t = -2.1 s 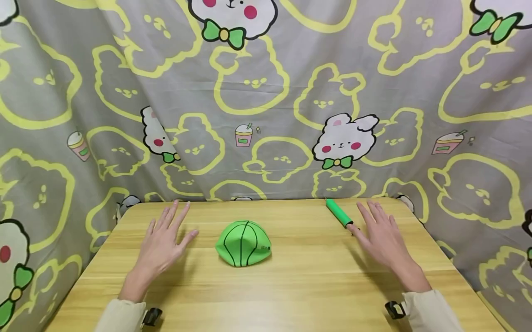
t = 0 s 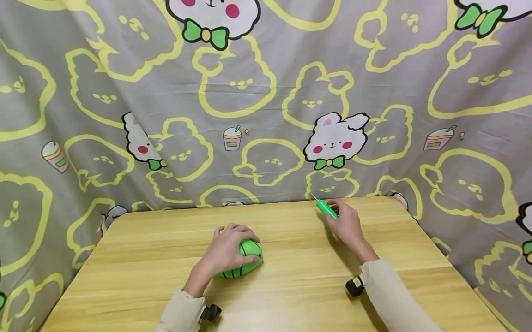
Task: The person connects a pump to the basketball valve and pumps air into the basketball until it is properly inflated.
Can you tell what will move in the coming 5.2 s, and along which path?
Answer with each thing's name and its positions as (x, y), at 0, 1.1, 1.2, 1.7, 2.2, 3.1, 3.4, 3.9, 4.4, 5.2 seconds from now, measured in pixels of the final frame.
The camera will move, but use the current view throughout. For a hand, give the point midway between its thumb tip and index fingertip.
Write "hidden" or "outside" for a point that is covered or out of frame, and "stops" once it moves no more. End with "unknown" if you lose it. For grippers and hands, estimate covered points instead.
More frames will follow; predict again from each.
green hand pump with black plunger: (331, 212) (324, 235) (321, 238) (311, 244) (305, 252) stops
right hand: (328, 210) (318, 235) (316, 238) (305, 245) (298, 255) (296, 256) (297, 257) (299, 255) stops

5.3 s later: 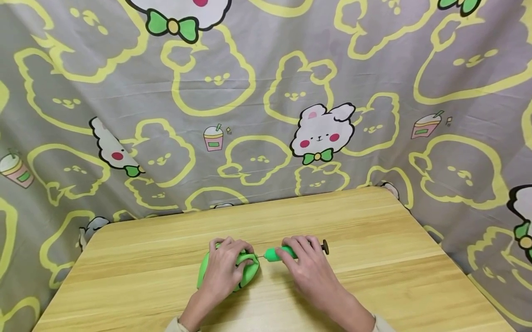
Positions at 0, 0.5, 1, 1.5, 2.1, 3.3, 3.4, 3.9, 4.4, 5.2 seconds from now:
small green basketball: (230, 268) (229, 269) (228, 269) (229, 268) (229, 269) (225, 271) (224, 271) (225, 273) (206, 256) (194, 254)
green hand pump with black plunger: (290, 253) (287, 250) (286, 251) (288, 250) (289, 251) (272, 252) (270, 251) (271, 252) (254, 250) (248, 253)
left hand: (253, 260) (251, 260) (249, 259) (252, 259) (252, 259) (246, 262) (245, 262) (244, 258) (226, 246) (256, 255)
right hand: (284, 255) (279, 254) (277, 255) (284, 249) (284, 252) (264, 254) (262, 254) (264, 255) (271, 257) (268, 267)

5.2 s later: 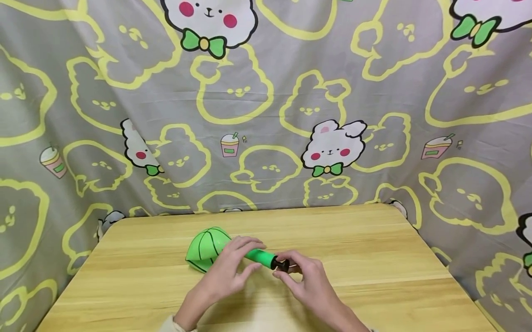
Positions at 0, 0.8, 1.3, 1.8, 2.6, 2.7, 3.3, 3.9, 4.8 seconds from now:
green hand pump with black plunger: (256, 255) (253, 261) (245, 256) (245, 258) (247, 261) (246, 261) (247, 262) (243, 256) (246, 260)
left hand: (264, 258) (271, 267) (263, 261) (262, 262) (265, 264) (265, 264) (265, 265) (257, 258) (262, 261)
right hand: (275, 270) (273, 277) (291, 280) (309, 278) (285, 273) (279, 273) (271, 272) (290, 269) (302, 271)

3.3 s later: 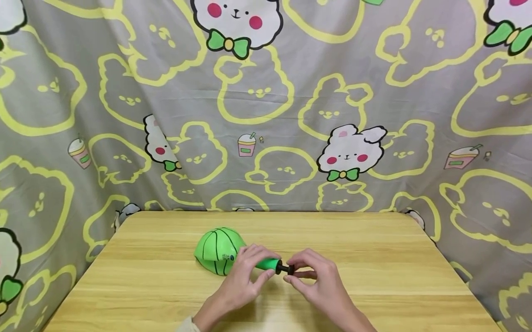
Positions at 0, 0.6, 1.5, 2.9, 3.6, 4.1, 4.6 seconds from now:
left hand: (279, 267) (272, 259) (276, 262) (275, 271) (269, 264) (269, 264) (272, 268)
right hand: (286, 274) (306, 273) (319, 275) (293, 281) (318, 278) (313, 275) (298, 278)

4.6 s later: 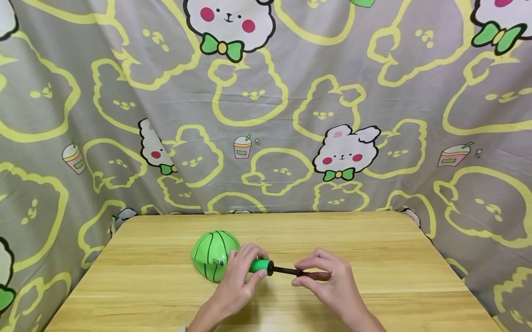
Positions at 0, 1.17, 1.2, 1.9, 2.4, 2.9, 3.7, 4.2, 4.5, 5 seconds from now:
green hand pump with black plunger: (254, 265) (260, 269) (260, 269) (250, 260) (251, 262) (253, 264) (257, 269) (251, 264) (247, 260) (244, 258)
left hand: (269, 269) (275, 272) (275, 272) (264, 261) (265, 262) (267, 266) (273, 274) (266, 267) (261, 263) (258, 261)
right hand: (295, 278) (288, 277) (289, 277) (311, 265) (314, 264) (296, 274) (283, 280) (293, 277) (302, 274) (308, 271)

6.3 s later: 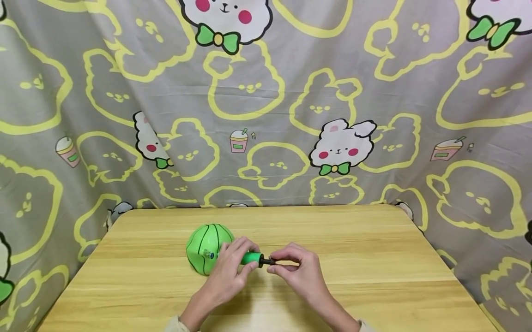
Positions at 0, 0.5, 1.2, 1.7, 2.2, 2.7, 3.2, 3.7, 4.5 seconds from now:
right hand: (269, 266) (276, 265) (298, 269) (305, 265) (293, 267) (277, 264) (267, 262) (274, 263) (305, 255)

